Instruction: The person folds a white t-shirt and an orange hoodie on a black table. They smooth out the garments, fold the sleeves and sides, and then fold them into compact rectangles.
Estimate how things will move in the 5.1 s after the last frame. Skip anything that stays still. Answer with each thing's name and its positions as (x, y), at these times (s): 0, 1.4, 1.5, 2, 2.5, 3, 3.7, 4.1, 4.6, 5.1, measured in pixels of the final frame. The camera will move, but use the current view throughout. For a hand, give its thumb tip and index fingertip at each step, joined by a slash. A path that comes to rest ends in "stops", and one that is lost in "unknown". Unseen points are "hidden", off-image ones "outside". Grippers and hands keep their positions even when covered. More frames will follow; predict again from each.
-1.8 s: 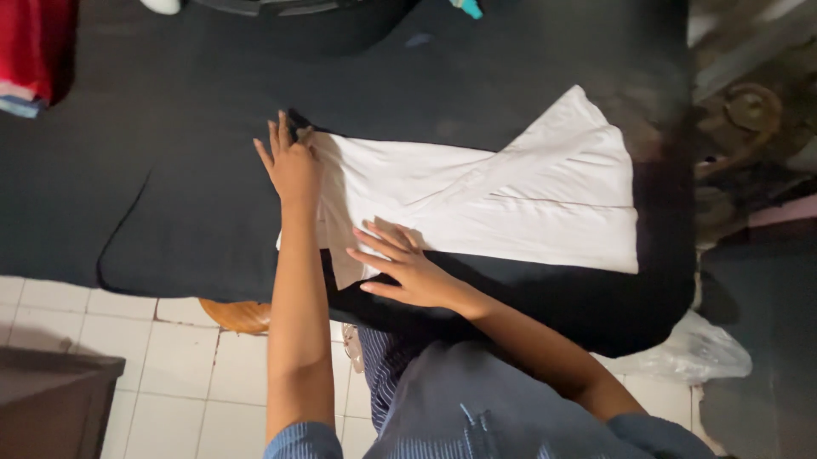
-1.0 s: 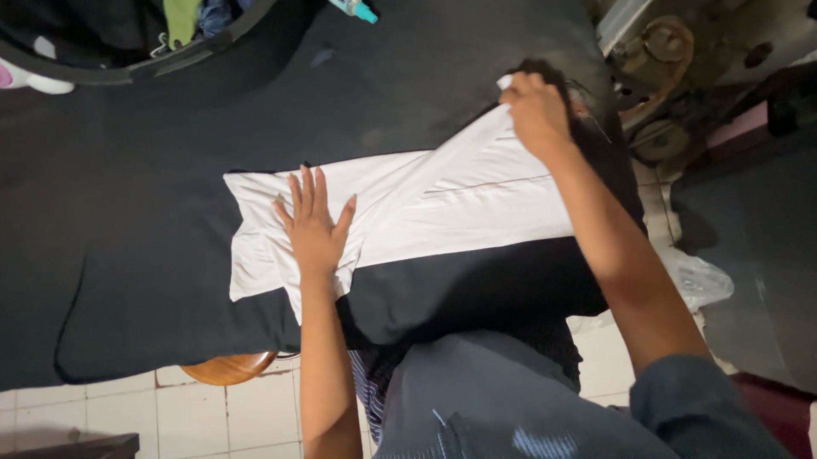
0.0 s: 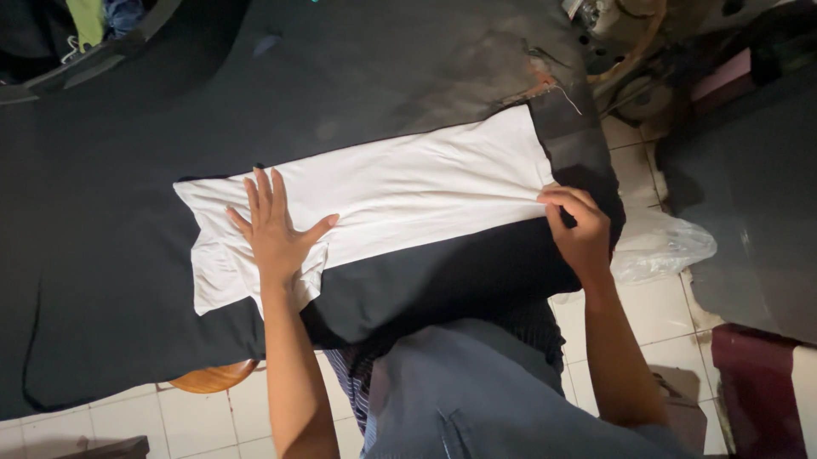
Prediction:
white t-shirt: (373, 201) (372, 206) (375, 205) (374, 205) (373, 207) (375, 211) (350, 212) (350, 210) (342, 214) (334, 217)
left hand: (341, 222)/(272, 171) (365, 248)/(364, 221) (370, 238)/(371, 219) (351, 226)/(351, 229) (361, 195)/(362, 181) (362, 190)/(340, 157) (187, 201)/(166, 184) (182, 194)/(180, 189) (183, 211)/(179, 199) (195, 228)/(194, 207)
right hand: (549, 202)/(545, 196) (515, 214)/(507, 192) (521, 214)/(510, 193) (549, 209)/(531, 196) (497, 160)/(492, 140) (479, 173)/(513, 133) (368, 205)/(360, 165) (347, 206)/(331, 178) (345, 206)/(330, 178) (331, 217)/(318, 186)

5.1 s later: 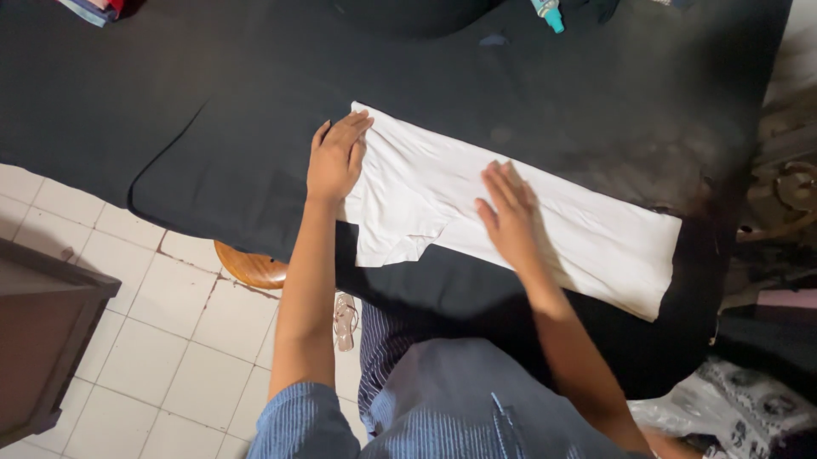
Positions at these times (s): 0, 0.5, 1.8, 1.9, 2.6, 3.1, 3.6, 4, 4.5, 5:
white t-shirt: (475, 204) (479, 206) (478, 211) (479, 209) (477, 207) (492, 207) (505, 206) (500, 207) (502, 209) (500, 214)
left hand: (360, 140)/(371, 123) (349, 196)/(352, 176) (375, 245)/(372, 240) (368, 243)/(367, 238) (369, 227)/(364, 217) (369, 166)/(369, 184) (380, 171)/(373, 163) (400, 160)/(380, 165) (403, 155)/(393, 150) (410, 183)/(402, 148)
right hand: (474, 203)/(482, 173) (410, 253)/(412, 239) (435, 246)/(432, 233) (435, 246)/(432, 233) (381, 252)/(381, 225) (419, 174)/(426, 161) (438, 177)/(446, 150) (440, 184)/(446, 164) (439, 183)/(443, 161) (421, 208)/(426, 174)

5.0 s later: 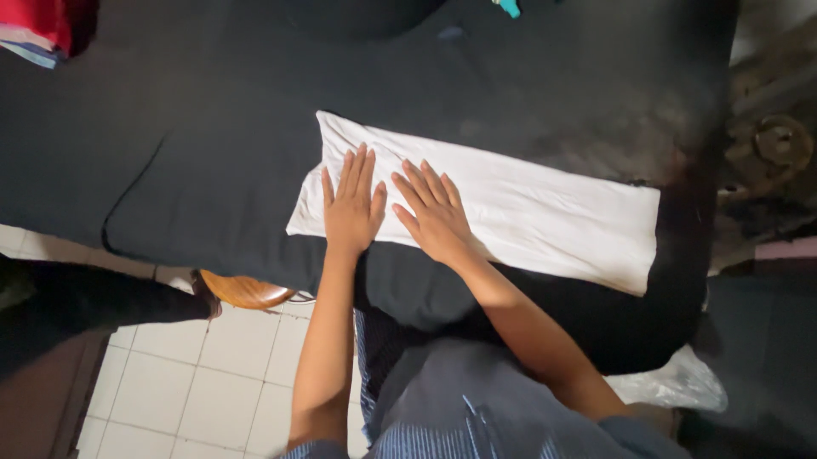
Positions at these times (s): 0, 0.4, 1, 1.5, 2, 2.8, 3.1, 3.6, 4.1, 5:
white t-shirt: (475, 207) (478, 207) (484, 208) (488, 207) (464, 206) (468, 199) (437, 196) (360, 176) (367, 187) (377, 181)
left hand: (382, 187)/(369, 153) (410, 189)/(404, 147) (516, 201)/(504, 163) (516, 201)/(504, 163) (532, 202)/(523, 165) (513, 177)/(511, 148) (376, 147)/(400, 134) (290, 159)/(300, 168) (339, 166)/(335, 143) (335, 154)/(320, 127)
right hand: (396, 210)/(396, 176) (420, 226)/(420, 183) (569, 219)/(592, 196) (615, 224)/(647, 205) (615, 232)/(645, 221) (647, 208)/(652, 192) (569, 170)/(586, 146) (370, 188)/(373, 155) (395, 198)/(412, 157) (439, 230)/(479, 181)

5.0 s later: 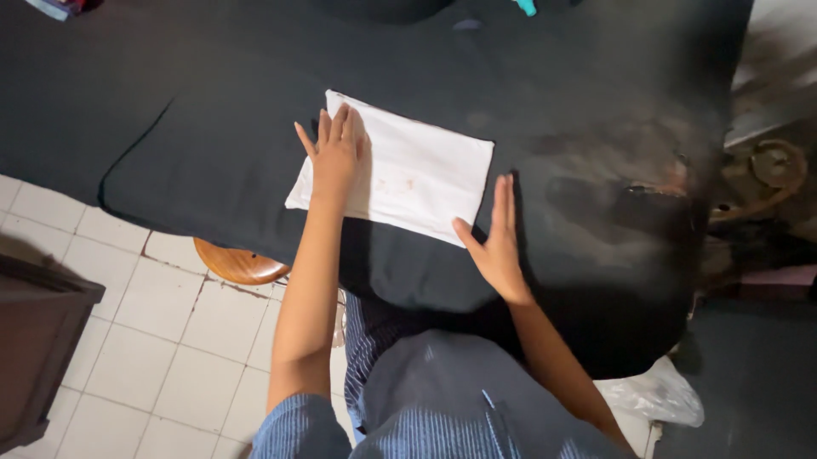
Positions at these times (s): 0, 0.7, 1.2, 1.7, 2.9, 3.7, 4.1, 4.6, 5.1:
white t-shirt: (398, 168) (388, 172) (386, 169) (384, 166) (555, 173) (484, 174) (483, 164) stops
left hand: (361, 137)/(349, 108) (496, 145)/(484, 138) (496, 159)/(493, 148) (477, 143)/(483, 135) (531, 71)/(525, 63) (422, 249)/(413, 237) (481, 199)/(455, 156) (467, 191)/(429, 157) (439, 194)/(420, 192)
right hand: (458, 222)/(504, 178) (461, 252)/(477, 238) (453, 241)/(472, 246) (470, 239)/(477, 238) (694, 125)/(688, 114) (522, 259)/(518, 251) (482, 209)/(513, 175) (481, 215)/(513, 188) (501, 203)/(516, 188)

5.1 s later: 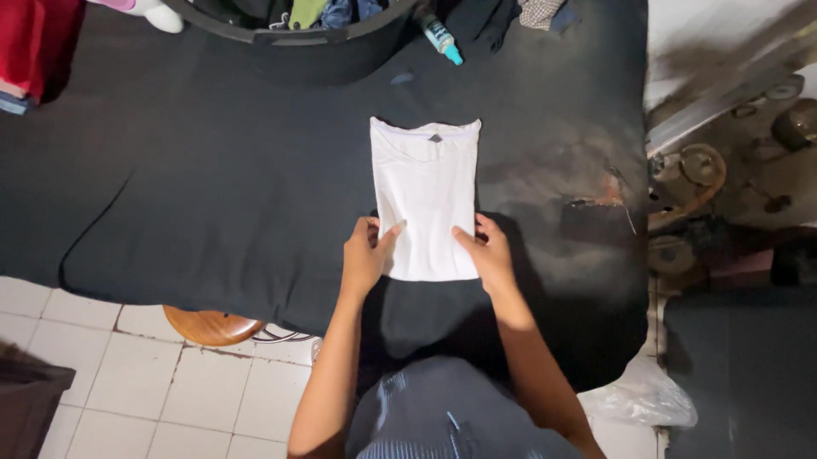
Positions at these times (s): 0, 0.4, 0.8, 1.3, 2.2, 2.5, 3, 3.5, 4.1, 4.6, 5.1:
white t-shirt: (426, 201) (418, 231) (326, 206) (257, 185) (242, 177) stops
orange hoodie: hidden hidden hidden outside outside outside outside outside outside (419, 16) (394, 92)
left hand: (395, 231)/(378, 231) (365, 241)/(370, 220) (247, 198)/(260, 172) (186, 230)/(168, 216) (287, 230)/(245, 211) (298, 172)/(245, 145) outside outside outside outside (377, 91)/(396, 52)
right hand: (455, 230)/(469, 214) (479, 235)/(466, 218) (408, 183)/(394, 162) (289, 256)/(310, 226) (298, 237)/(294, 202) (310, 184)/(303, 165) outside outside (390, 50)/(391, 51) (499, 124)/(489, 127) (466, 200)/(463, 203)

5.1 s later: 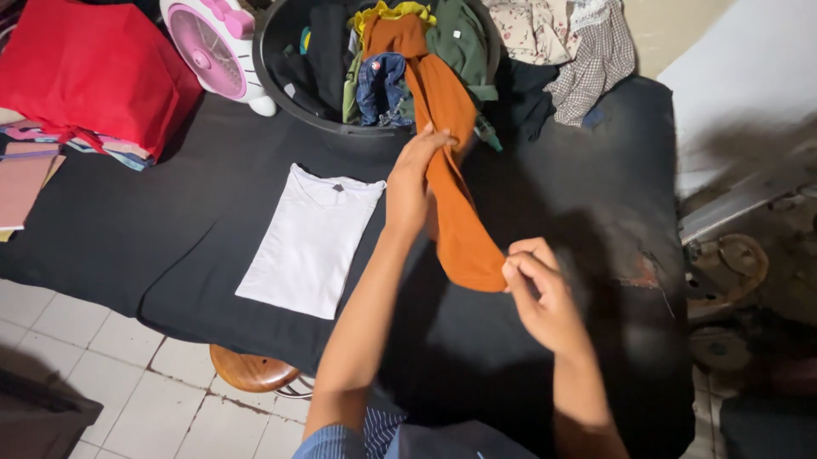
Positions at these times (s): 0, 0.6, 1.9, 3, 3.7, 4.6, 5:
orange hoodie: (447, 172) (464, 202) (427, 227) (442, 247) (442, 247) (468, 255) (472, 257)
dark green garment: (460, 48) (460, 48) (460, 48) (460, 48) outside hidden hidden
left hand: (430, 169)/(449, 140) (460, 294)/(492, 274) (471, 274)/(480, 254) (393, 95)/(372, 58) (391, 103)/(372, 68) (459, 281)/(433, 257) (457, 278)/(435, 259)
right hand: (502, 267)/(499, 270) (471, 200)/(473, 171) (483, 237)/(505, 194) (465, 97)/(494, 48) (409, 74)/(416, 53) (463, 278)/(483, 244) (463, 277)/(485, 246)

